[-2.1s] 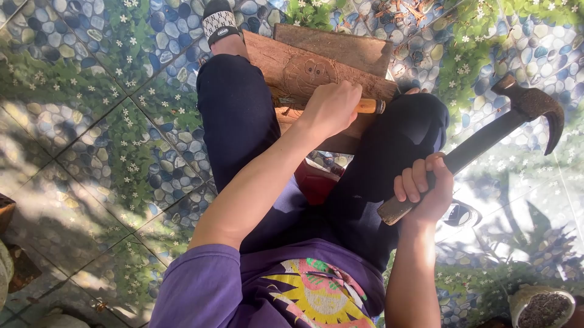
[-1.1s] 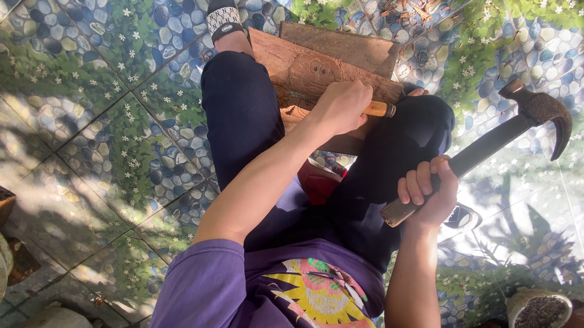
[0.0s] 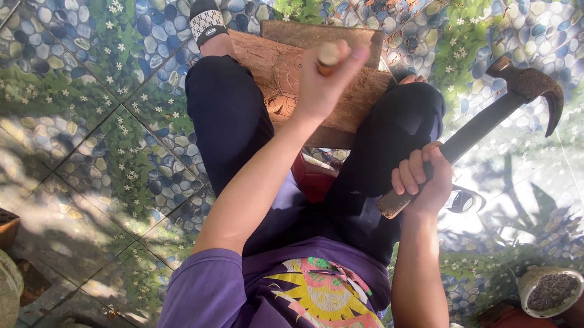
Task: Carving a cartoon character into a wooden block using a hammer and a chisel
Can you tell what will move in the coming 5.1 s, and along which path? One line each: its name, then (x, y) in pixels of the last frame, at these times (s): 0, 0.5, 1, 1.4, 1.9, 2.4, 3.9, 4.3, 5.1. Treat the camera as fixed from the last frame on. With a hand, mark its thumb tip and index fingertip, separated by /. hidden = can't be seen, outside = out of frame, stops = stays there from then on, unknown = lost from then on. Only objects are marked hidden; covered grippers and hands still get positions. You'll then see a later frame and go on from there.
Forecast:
wood chisel with orange wooden handle: (318, 69) (375, 117) (381, 122) (400, 142) (389, 132) (400, 151) (402, 152) (390, 121) (387, 140)
left hand: (362, 52)/(328, 82) (404, 119)/(388, 122) (408, 118)/(395, 124) (412, 154)/(420, 146) (415, 125)/(395, 138) (409, 157)/(416, 155) (420, 149)/(416, 157) (428, 140)/(395, 128) (418, 152)/(414, 149)

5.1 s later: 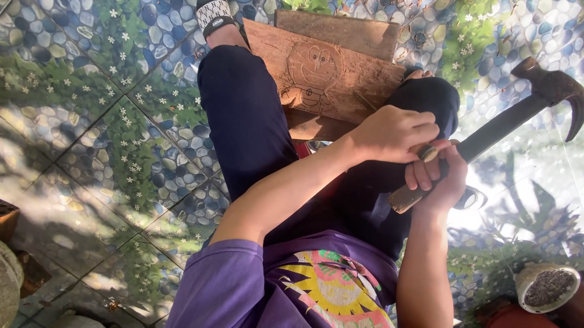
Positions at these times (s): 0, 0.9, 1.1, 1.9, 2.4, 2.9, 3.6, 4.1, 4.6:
claw hammer with dark wooden handle: (502, 125) (492, 116) (493, 118) (493, 118) (493, 117) (492, 118) stops
wood chisel with orange wooden handle: (403, 132) (401, 115) (403, 119) (408, 139) (409, 138) (411, 137) (407, 117) (400, 113) (398, 106)
left hand: (434, 144)/(431, 141) (439, 120)/(419, 118) (436, 132)/(416, 122) (434, 157)/(413, 148) (436, 155)/(423, 150) (430, 167)/(437, 150) (442, 132)/(437, 126) (445, 119)/(429, 110) (431, 100)/(425, 101)

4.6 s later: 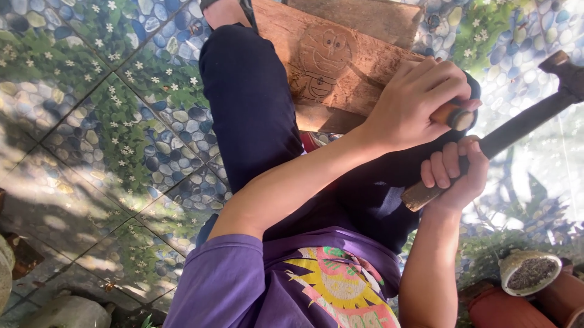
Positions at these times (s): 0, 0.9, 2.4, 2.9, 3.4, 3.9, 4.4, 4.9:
wood chisel with orange wooden handle: (424, 107) (415, 82) (426, 114) (424, 121) (423, 115) (421, 121) (424, 122) (424, 127)
left hand: (461, 101)/(457, 103) (470, 86)/(448, 77) (465, 123)/(442, 119) (449, 145)/(452, 123) (463, 127)/(442, 121) (468, 122)/(435, 130) (473, 122)/(438, 129) (466, 130)/(438, 135)

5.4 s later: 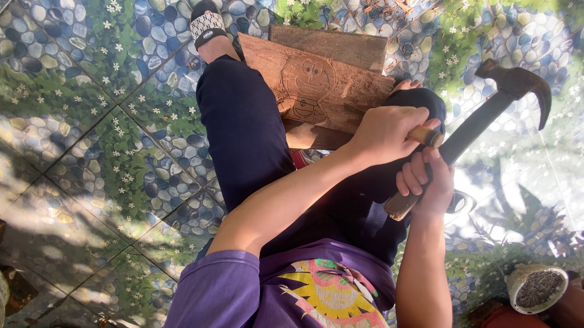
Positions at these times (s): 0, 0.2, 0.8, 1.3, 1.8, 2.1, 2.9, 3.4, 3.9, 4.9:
claw hammer with dark wooden handle: (474, 127) (463, 124) (460, 124) (466, 134) (460, 130) (463, 132) (466, 126) (470, 127) (466, 127) (467, 131)
wood chisel with orange wooden handle: (398, 128) (397, 122) (394, 111) (398, 137) (391, 131) (393, 141) (393, 132) (397, 131) (390, 132) (389, 137)
left hand: (435, 126)/(411, 132) (435, 121)/(410, 127) (424, 112)/(404, 118) (415, 142)/(406, 137) (424, 130)/(403, 132) (417, 152)/(408, 144) (406, 141)/(412, 133) (425, 130)/(410, 135) (420, 132)/(401, 134) (418, 145)/(418, 136)
right hand: (435, 150)/(426, 163) (429, 150)/(421, 162) (422, 156)/(412, 167) (431, 156)/(429, 163) (437, 145)/(423, 159) (438, 147)/(420, 160) (439, 148)/(423, 159) (442, 149)/(427, 159) (440, 149)/(426, 160) (442, 152)/(427, 166)

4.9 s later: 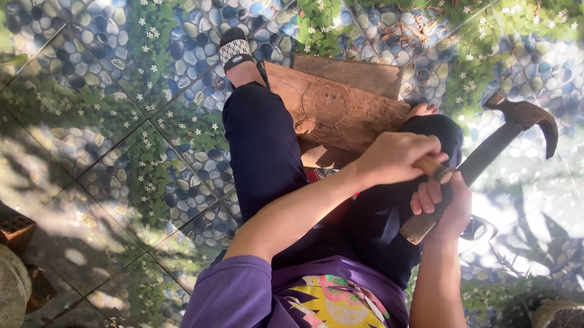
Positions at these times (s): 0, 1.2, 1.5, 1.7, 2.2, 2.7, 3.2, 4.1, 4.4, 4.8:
claw hammer with dark wooden handle: (486, 153) (553, 223) (552, 218) (552, 215) (550, 220) (550, 223) (551, 227) (554, 230) stops
wood chisel with orange wooden handle: (407, 155) (418, 165) (413, 153) (416, 152) (416, 147) (415, 154) (411, 153) (383, 140) stops
left hand: (436, 164)/(436, 155) (458, 185)/(434, 168) (450, 162)/(420, 156) (452, 160)/(422, 157) (426, 153)/(430, 148) (427, 151)/(416, 158) (421, 146)/(415, 157) (380, 146)/(393, 145) (384, 141)/(395, 142) (392, 145)/(396, 146)
right hand: (460, 172)/(444, 185) (532, 226)/(512, 229) (529, 222)/(510, 225) (527, 220)/(509, 223) (529, 223)/(510, 227) (529, 225)/(510, 229) (532, 229)/(511, 232) (533, 233)/(512, 235) stops

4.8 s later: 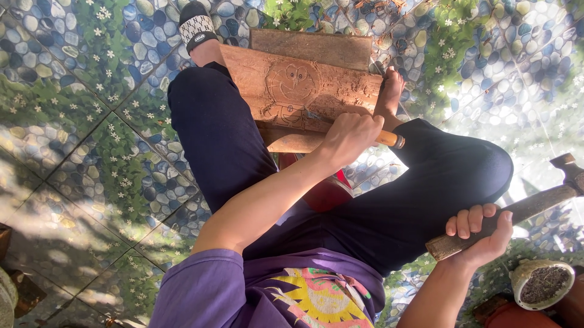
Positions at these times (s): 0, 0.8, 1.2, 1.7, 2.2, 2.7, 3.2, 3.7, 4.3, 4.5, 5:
claw hammer with dark wooden handle: (526, 209) (517, 196) (527, 208) (523, 213) (525, 211) (523, 201) (522, 195) (522, 201) (527, 211) (527, 209) (531, 215)
wood chisel with orange wooden handle: (359, 129) (377, 134) (305, 71) (311, 92) (334, 94) (367, 87) (370, 100) (367, 110) (379, 116) (382, 117) (391, 131)
left hand: (365, 130)/(369, 132) (412, 134)/(383, 142) (334, 48)/(334, 69) (348, 73)/(324, 98) (371, 77)/(343, 101) (406, 72)/(389, 99) (421, 96)/(388, 114) (417, 101)/(398, 126) (430, 107)/(408, 136) (435, 108)/(398, 125) (437, 136)/(407, 145)
right hand: (507, 214)/(487, 217) (499, 203)/(480, 206) (514, 213)/(489, 213) (511, 216)/(489, 217) (510, 215)/(489, 216) (506, 206)/(486, 209) (503, 202)/(485, 205) (501, 206)/(482, 210) (505, 213)/(484, 217) (504, 212)/(483, 217) (486, 208)/(473, 229)

